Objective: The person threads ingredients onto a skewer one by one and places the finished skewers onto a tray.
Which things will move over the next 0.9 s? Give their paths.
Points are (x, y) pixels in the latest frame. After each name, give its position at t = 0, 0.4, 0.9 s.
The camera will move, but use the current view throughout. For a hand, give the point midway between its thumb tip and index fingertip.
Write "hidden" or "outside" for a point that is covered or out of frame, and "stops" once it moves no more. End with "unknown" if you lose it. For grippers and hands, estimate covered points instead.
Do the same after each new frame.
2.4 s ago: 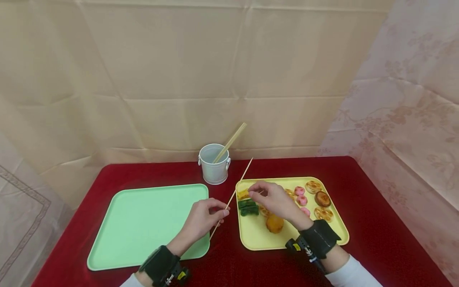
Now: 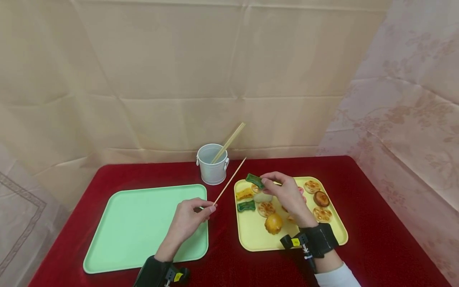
green pepper piece: (255, 180) (259, 175) (260, 172)
left hand: (216, 208) (217, 213) (218, 217)

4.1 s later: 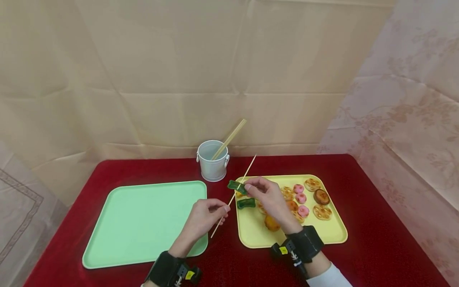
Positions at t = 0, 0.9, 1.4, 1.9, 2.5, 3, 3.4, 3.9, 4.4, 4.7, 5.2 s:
thin wooden skewer: (233, 197) (232, 192) (232, 192) (224, 189) (223, 190) (223, 190) (221, 188) (220, 190) (223, 195) (225, 199) (227, 202)
green pepper piece: (237, 187) (229, 195) (227, 197) (222, 194) (222, 194) (222, 194) (219, 193) (218, 194) (220, 200) (222, 203) (223, 207)
green pepper piece: (246, 203) (246, 203) (246, 203) (246, 203) (246, 203) (247, 204) (244, 191) (248, 182) (254, 179) (258, 175) (263, 170)
left hand: (231, 209) (229, 205) (228, 206) (221, 203) (220, 203) (220, 203) (218, 202) (217, 203) (218, 207) (219, 210) (220, 215)
right hand: (246, 185) (237, 194) (236, 195) (251, 192) (252, 200) (249, 198) (249, 189) (253, 180) (259, 175) (264, 172) (270, 168)

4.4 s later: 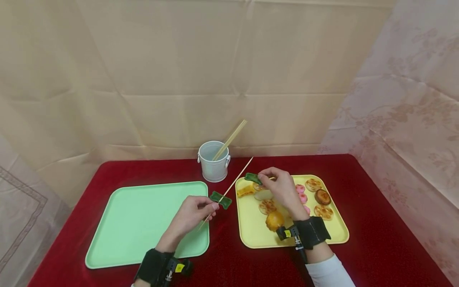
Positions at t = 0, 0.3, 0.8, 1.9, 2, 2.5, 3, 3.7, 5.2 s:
green pepper piece: (254, 179) (258, 174) (263, 169) (256, 169) (255, 170) (245, 176) (235, 184) (229, 190) (226, 189)
right hand: (260, 175) (265, 172) (271, 168) (264, 169) (262, 170) (253, 176) (242, 185) (237, 190) (248, 189)

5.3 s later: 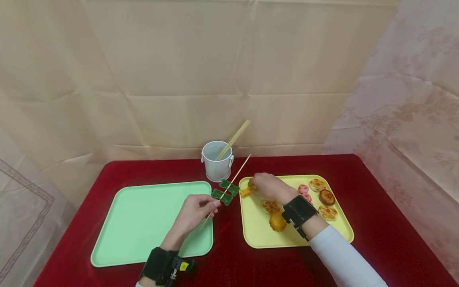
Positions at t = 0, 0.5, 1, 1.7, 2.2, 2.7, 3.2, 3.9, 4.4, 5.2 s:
thin wooden skewer: (225, 192) (226, 192) (226, 192) (227, 196) (230, 201) (230, 201) (231, 201) (231, 200) (231, 198) (232, 194)
green pepper piece: (222, 197) (222, 196) (223, 197) (224, 200) (226, 205) (226, 206) (227, 206) (226, 205) (228, 203) (227, 200)
green pepper piece: (229, 188) (229, 188) (231, 189) (231, 192) (235, 198) (235, 198) (235, 197) (235, 196) (235, 194) (235, 192)
yellow pepper piece: (248, 191) (251, 186) (253, 179) (260, 171) (266, 167) (264, 168) (261, 168) (259, 169) (252, 172) (241, 182)
left hand: (220, 204) (221, 204) (221, 205) (222, 208) (223, 214) (223, 214) (223, 213) (223, 213) (225, 210) (225, 208)
right hand: (251, 191) (255, 188) (255, 182) (264, 175) (269, 171) (266, 171) (264, 172) (262, 172) (255, 176) (248, 182)

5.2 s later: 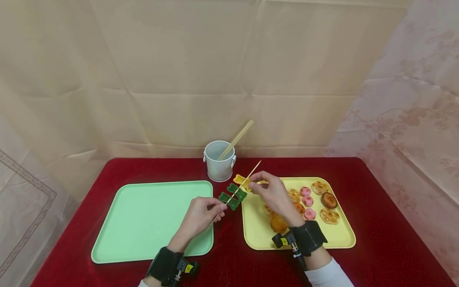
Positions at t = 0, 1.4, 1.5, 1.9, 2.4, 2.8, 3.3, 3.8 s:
thin wooden skewer: (234, 195) (205, 195) (194, 197) (157, 200) (125, 215) (120, 220) (119, 221) hidden
green pepper piece: (229, 201) (201, 203) (190, 204) (154, 209) (124, 219) (120, 221) (119, 222) hidden
green pepper piece: (237, 192) (207, 193) (197, 194) (160, 197) (129, 209) (125, 211) (124, 212) hidden
yellow pepper piece: (242, 183) (212, 185) (202, 185) (164, 188) (132, 200) (127, 203) (127, 202) hidden
left hand: (226, 209) (200, 210) (190, 211) (154, 217) (122, 227) (118, 231) (110, 221) (158, 183)

